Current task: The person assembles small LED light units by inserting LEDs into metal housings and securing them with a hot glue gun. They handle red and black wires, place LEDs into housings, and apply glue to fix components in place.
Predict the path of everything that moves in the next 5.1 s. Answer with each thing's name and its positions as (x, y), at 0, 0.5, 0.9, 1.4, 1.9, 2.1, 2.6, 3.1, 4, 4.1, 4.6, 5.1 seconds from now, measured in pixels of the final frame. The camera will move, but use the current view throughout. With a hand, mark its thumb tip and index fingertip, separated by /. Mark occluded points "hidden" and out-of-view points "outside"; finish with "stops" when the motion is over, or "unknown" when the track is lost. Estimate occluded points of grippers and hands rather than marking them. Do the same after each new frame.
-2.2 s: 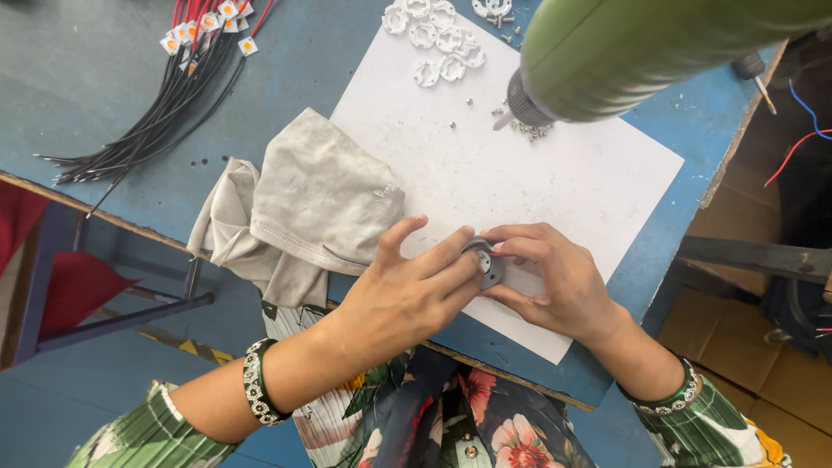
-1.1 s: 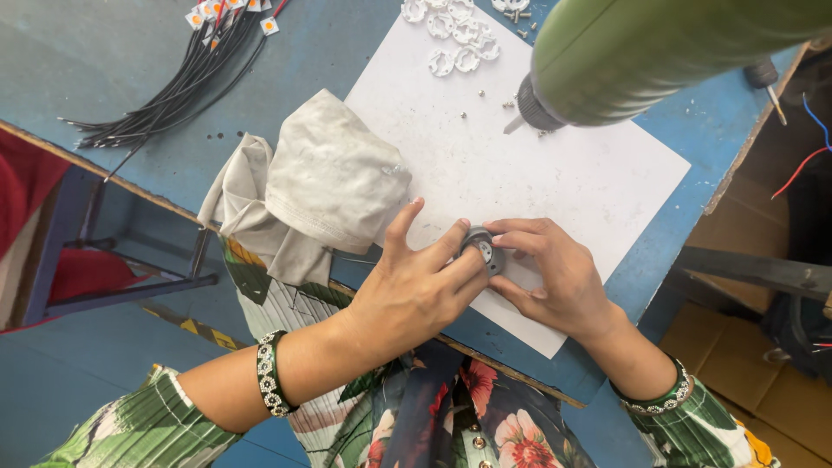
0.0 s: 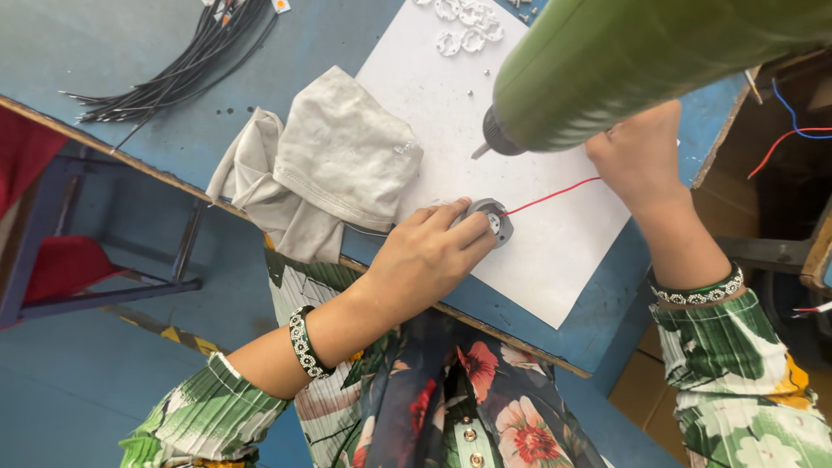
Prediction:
green electric screwdriver: (618, 65) (618, 65) (618, 65) (722, 76) (711, 89) (704, 88) (707, 94) (697, 97) (703, 92) (704, 90) (667, 81) (741, 168)
tiny silver screw: hidden hidden (517, 145) (542, 155) (529, 170) (521, 173) (525, 173) (523, 175) (527, 174) (525, 170) (498, 166) (518, 221)
right hand: (583, 113)/(583, 103) (474, 88)/(472, 82) (530, 146)/(524, 130) (548, 165)/(538, 148) (534, 175)/(529, 163) (527, 177)/(524, 166) (538, 166)/(533, 167) (533, 176)/(527, 165) (534, 179)/(528, 168) (533, 177)/(528, 167) (723, 194)/(713, 129) (790, 219)/(792, 196)

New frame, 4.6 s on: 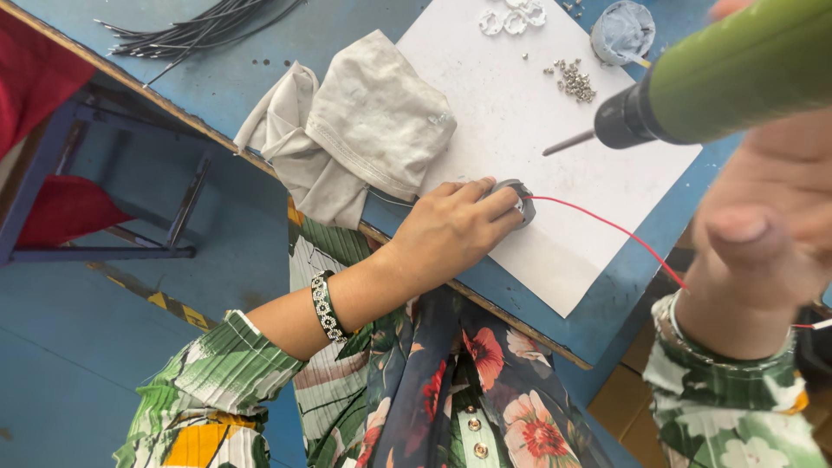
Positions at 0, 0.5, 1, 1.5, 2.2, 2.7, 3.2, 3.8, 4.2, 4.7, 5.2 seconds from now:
green electric screwdriver: (734, 75) (806, 158) (745, 231) (737, 223) (718, 209) (714, 208) (732, 212) (790, 224) (743, 230) (731, 223) (712, 212)
tiny silver screw: (546, 152) (559, 209) (512, 223) (513, 217) (508, 217) (511, 218) (516, 218) hidden hidden hidden hidden
left hand: (497, 226)/(515, 212) (496, 229)/(514, 220) (500, 228)/(504, 223) (495, 227)/(505, 225) (494, 229)/(506, 224) (494, 229)/(506, 222) (494, 231)/(506, 223) (489, 235)/(515, 216) (495, 234)/(503, 224) stops
right hand: (778, 189)/(773, 126) outside (818, 249)/(792, 232) outside/(788, 198) (825, 304)/(726, 184) (776, 268)/(722, 189) (779, 183)/(755, 240) outside outside/(781, 222) (823, 239)/(770, 216) outside/(746, 193)

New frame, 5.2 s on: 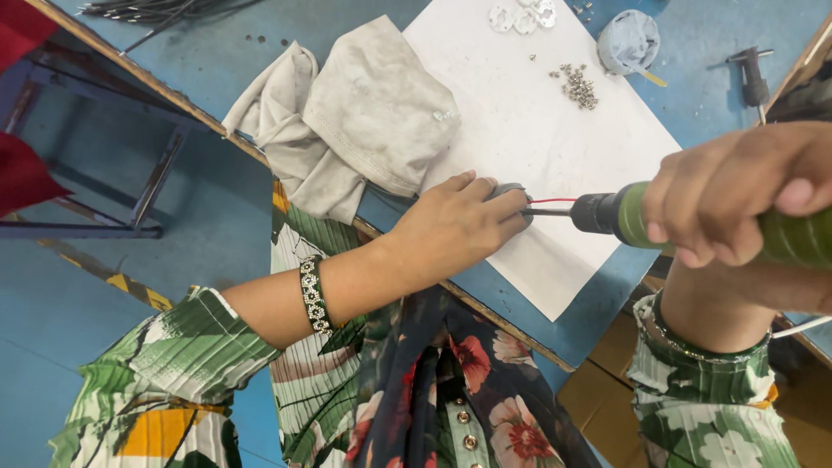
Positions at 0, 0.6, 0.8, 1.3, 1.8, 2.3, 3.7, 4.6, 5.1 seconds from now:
green electric screwdriver: (728, 221) (727, 225) (730, 220) (730, 216) outside outside (812, 198) (818, 204) (802, 194)
right hand: outside/(782, 206) (831, 294)/(716, 226) (744, 199)/(725, 242) outside/(705, 207) outside/(786, 161) outside/(762, 186) outside/(774, 179) outside/(787, 181) outside/(739, 186)

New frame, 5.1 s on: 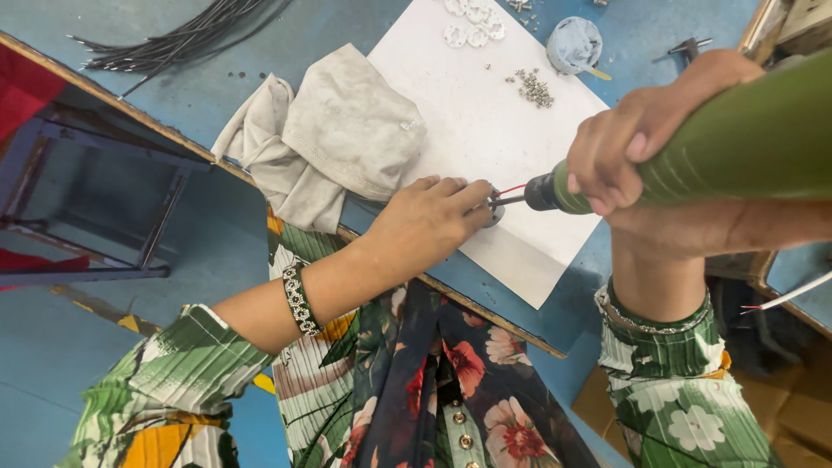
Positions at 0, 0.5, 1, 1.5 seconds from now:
green electric screwdriver: (702, 151) (682, 148) (700, 156) (706, 145)
right hand: outside/(655, 151) (828, 213)/(644, 145) outside/(633, 173) outside/(643, 161)

